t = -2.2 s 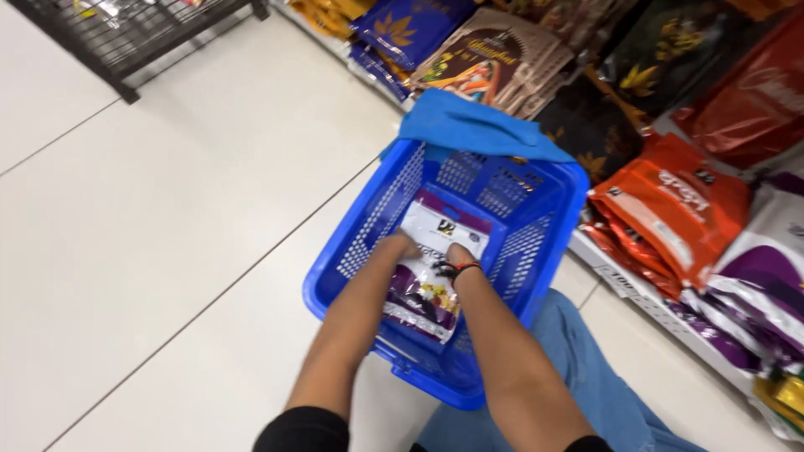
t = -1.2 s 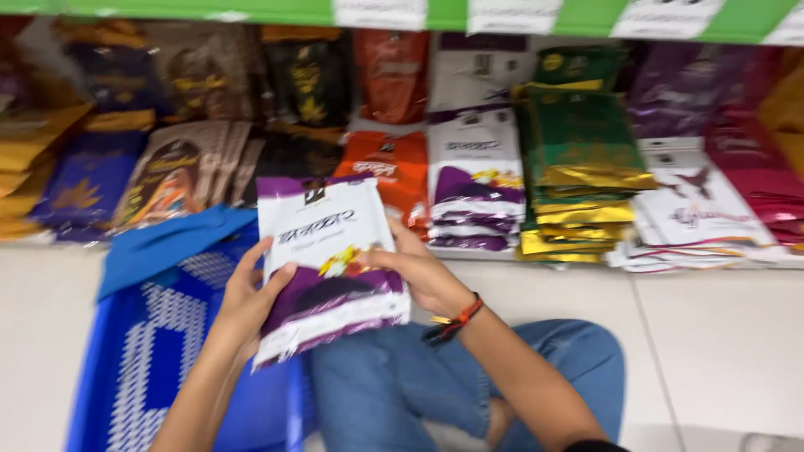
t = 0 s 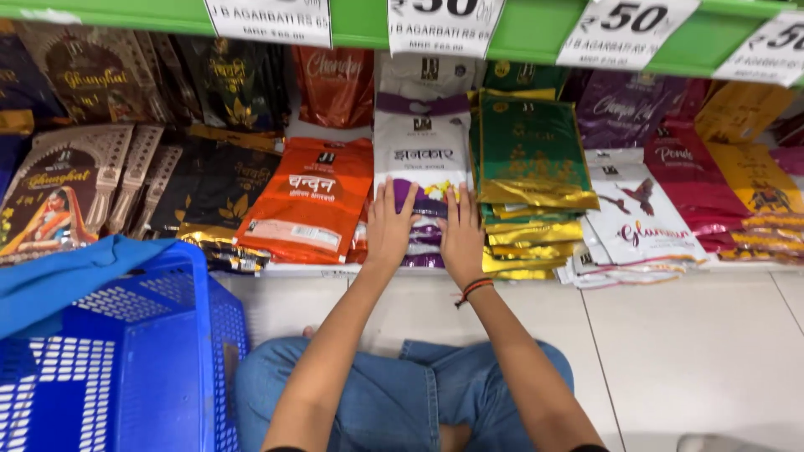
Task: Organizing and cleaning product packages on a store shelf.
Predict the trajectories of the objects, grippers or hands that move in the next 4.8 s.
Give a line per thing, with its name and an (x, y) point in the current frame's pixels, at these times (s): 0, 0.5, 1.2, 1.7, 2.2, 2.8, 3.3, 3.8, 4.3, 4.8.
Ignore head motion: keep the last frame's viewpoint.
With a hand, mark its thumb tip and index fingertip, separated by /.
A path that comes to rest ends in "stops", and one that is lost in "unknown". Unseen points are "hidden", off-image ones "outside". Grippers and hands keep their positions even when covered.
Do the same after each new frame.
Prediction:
white and purple incense packet: (422, 166) (421, 182) (416, 167) (425, 171) (429, 167) (436, 188) stops
orange incense packet with Hindi lettering: (308, 198) (308, 198) (308, 198) (308, 198) (308, 198) (308, 198) (332, 206) (333, 209) (329, 214) (331, 224)
left hand: (423, 220)/(418, 187) (433, 244)/(427, 207) (429, 250)/(433, 215) (425, 206)/(402, 164) (433, 205)/(421, 172) (327, 251)/(303, 204) (320, 212)/(282, 199) (336, 222)/(293, 216) (324, 229)/(302, 226) (321, 222)/(298, 214)
right hand: (437, 223)/(450, 191) (432, 242)/(440, 212) (430, 251)/(446, 217) (451, 280)/(456, 244) (458, 268)/(458, 244) (388, 271)/(385, 245) (359, 234)/(364, 235) (364, 238)/(371, 243) (355, 248)/(365, 242) (350, 253)/(366, 234)

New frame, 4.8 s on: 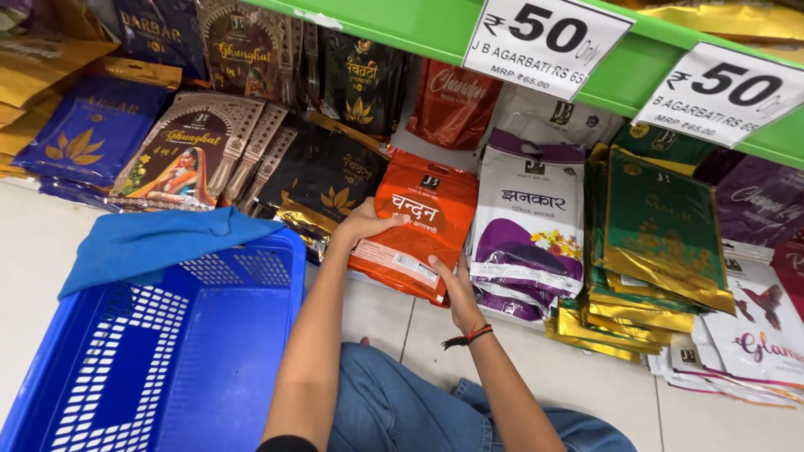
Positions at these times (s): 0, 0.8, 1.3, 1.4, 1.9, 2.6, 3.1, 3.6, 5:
blue cleaning cloth: (163, 242) (163, 242) (163, 242) (163, 242) (163, 242) (163, 242) (164, 240) (178, 222) (475, 205)
orange incense packet with Hindi lettering: (416, 223) (405, 243) (372, 282) (358, 294) (155, 393) (223, 384) (223, 391) (232, 404) (232, 404)
stack of black and gold incense packets: (324, 178) (324, 178) (324, 178) (324, 178) (324, 178) (324, 178) (324, 178) (324, 178) (354, 181)
left hand: (407, 218)/(379, 204) (402, 234)/(385, 239) (364, 287)/(372, 278) (344, 310)/(351, 295) outside/(96, 384) (175, 431)/(152, 398) (168, 400)/(131, 356) (121, 399)/(97, 364) (377, 238)/(368, 182)
right hand: (433, 259)/(446, 243) (438, 270)/(438, 257) (418, 338)/(406, 313) (405, 369)/(410, 317) outside/(229, 371) (230, 428)/(243, 369) (211, 296)/(179, 258) (235, 213)/(218, 200) (456, 208)/(478, 192)

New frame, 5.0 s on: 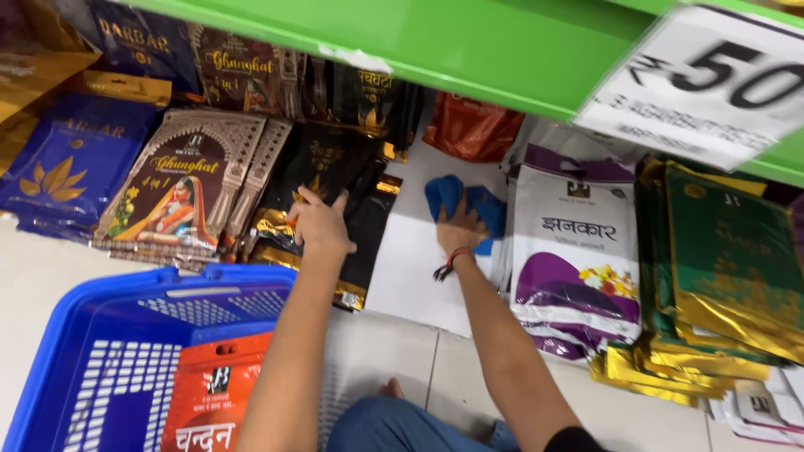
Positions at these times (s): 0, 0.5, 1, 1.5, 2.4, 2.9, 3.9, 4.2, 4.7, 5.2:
blue cleaning cloth: (462, 205) (408, 272) (414, 282) (428, 214) (412, 311) (426, 327) outside outside outside outside
stack of black and gold incense packets: (320, 188) (312, 203) stops
left hand: (354, 247)/(342, 186) (342, 245)/(346, 211) (373, 295)/(372, 276) (359, 297)/(361, 262) (379, 325)/(383, 296) (398, 330)/(388, 308) outside outside (216, 397)/(201, 391) (184, 400)/(199, 380)
right hand: (441, 209)/(465, 191) (376, 288)/(389, 263) (396, 299)/(412, 277) (403, 224)/(425, 205) (398, 340)/(385, 309) (409, 348)/(414, 312) outside (212, 423)/(206, 382) (233, 398)/(253, 389) (224, 392)/(214, 390)

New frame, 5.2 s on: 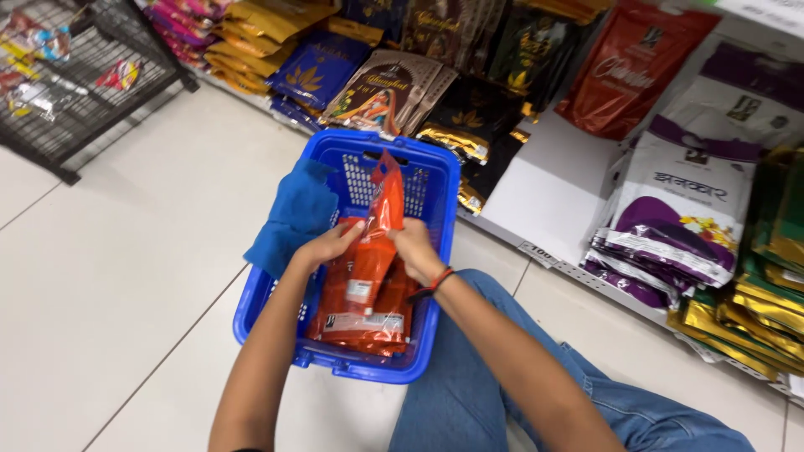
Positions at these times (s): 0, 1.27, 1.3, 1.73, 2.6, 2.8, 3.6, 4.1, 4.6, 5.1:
orange incense packet with Hindi lettering: (374, 239) (547, 191) (547, 192) (542, 186) (569, 171) (569, 171) (569, 171) (569, 171) hidden hidden
orange incense packet with Hindi lettering: (358, 314) (358, 314) (358, 314) (358, 314) (358, 314) (358, 314) (380, 250) (519, 150) (574, 145) (574, 145)
left hand: (365, 227)/(362, 231) (497, 217)/(510, 198) (497, 217)/(508, 198) (495, 212)/(502, 191) (450, 179)/(475, 157) (372, 230)/(373, 213) (366, 236)/(363, 256) (412, 174)/(402, 162) (522, 163)/(521, 145) (513, 185)/(537, 164)
right hand: (388, 233)/(381, 231) (544, 249)/(547, 219) (545, 249)/(546, 217) (552, 245)/(548, 207) (534, 202)/(545, 170) (419, 220)/(428, 186) (393, 242)/(396, 242) (486, 185)/(487, 167) (553, 199)/(585, 177) (561, 210)/(577, 179)

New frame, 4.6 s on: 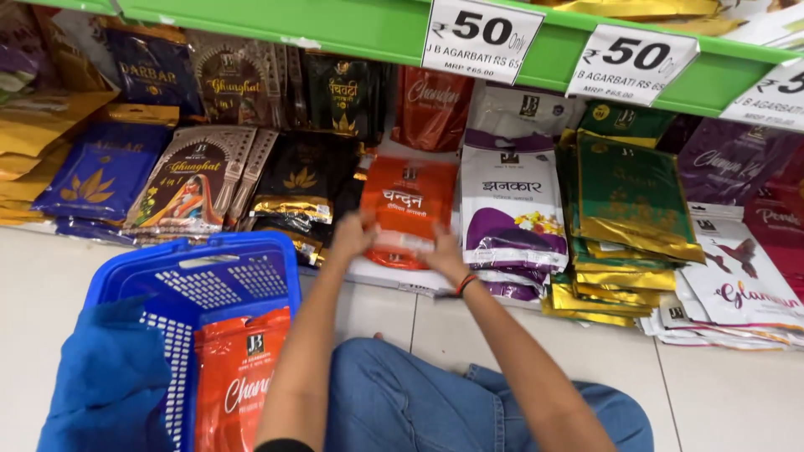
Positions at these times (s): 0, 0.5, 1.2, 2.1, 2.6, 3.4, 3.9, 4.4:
orange Chandan incense packet: (241, 383) (241, 383) (241, 383) (278, 381) (207, 355) (392, 232) (405, 218) (412, 217)
left hand: (375, 222)/(369, 203) (376, 243)/(392, 215) (253, 300)/(253, 268) (250, 372)/(231, 372) (127, 379)/(113, 383) (353, 216)/(341, 189) (404, 266)/(400, 230) (394, 265)/(405, 230)
right hand: (416, 250)/(438, 217) (428, 257)/(431, 222) (327, 295)/(330, 272) (292, 338)/(302, 333) (250, 333)/(257, 331) (414, 252)/(434, 222) (408, 264)/(431, 231) (418, 279)/(425, 238)

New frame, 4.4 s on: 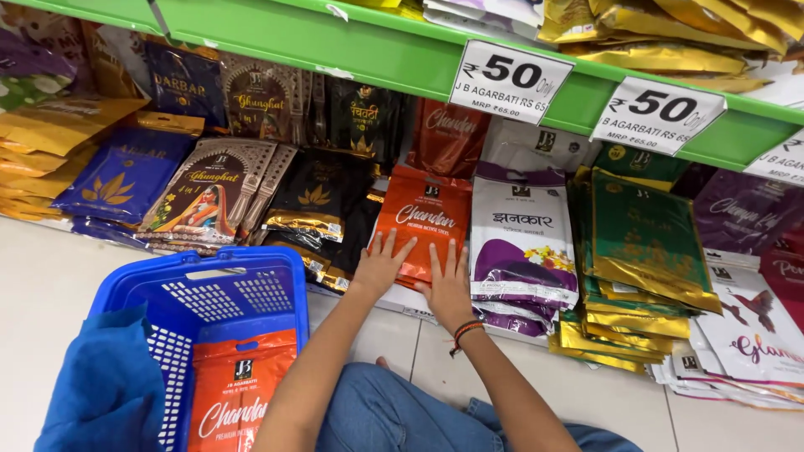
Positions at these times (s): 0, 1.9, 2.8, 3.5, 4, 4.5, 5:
orange Chandan incense packet: (422, 226) (415, 248) hidden hidden hidden hidden hidden
orange Chandan incense packet: (239, 399) (238, 384) (425, 213) (428, 218) (433, 215) stops
left hand: (402, 272)/(414, 238) (230, 367)/(219, 357) (390, 243)/(372, 231) (407, 264)/(428, 232) (404, 260)/(423, 223) (371, 289)/(381, 250) (316, 261)/(294, 223)
right hand: (425, 286)/(434, 247) (251, 346)/(248, 336) (436, 260)/(448, 239) (427, 269)/(448, 243) (447, 269)/(453, 239) (446, 290)/(453, 254) (346, 258)/(374, 239)

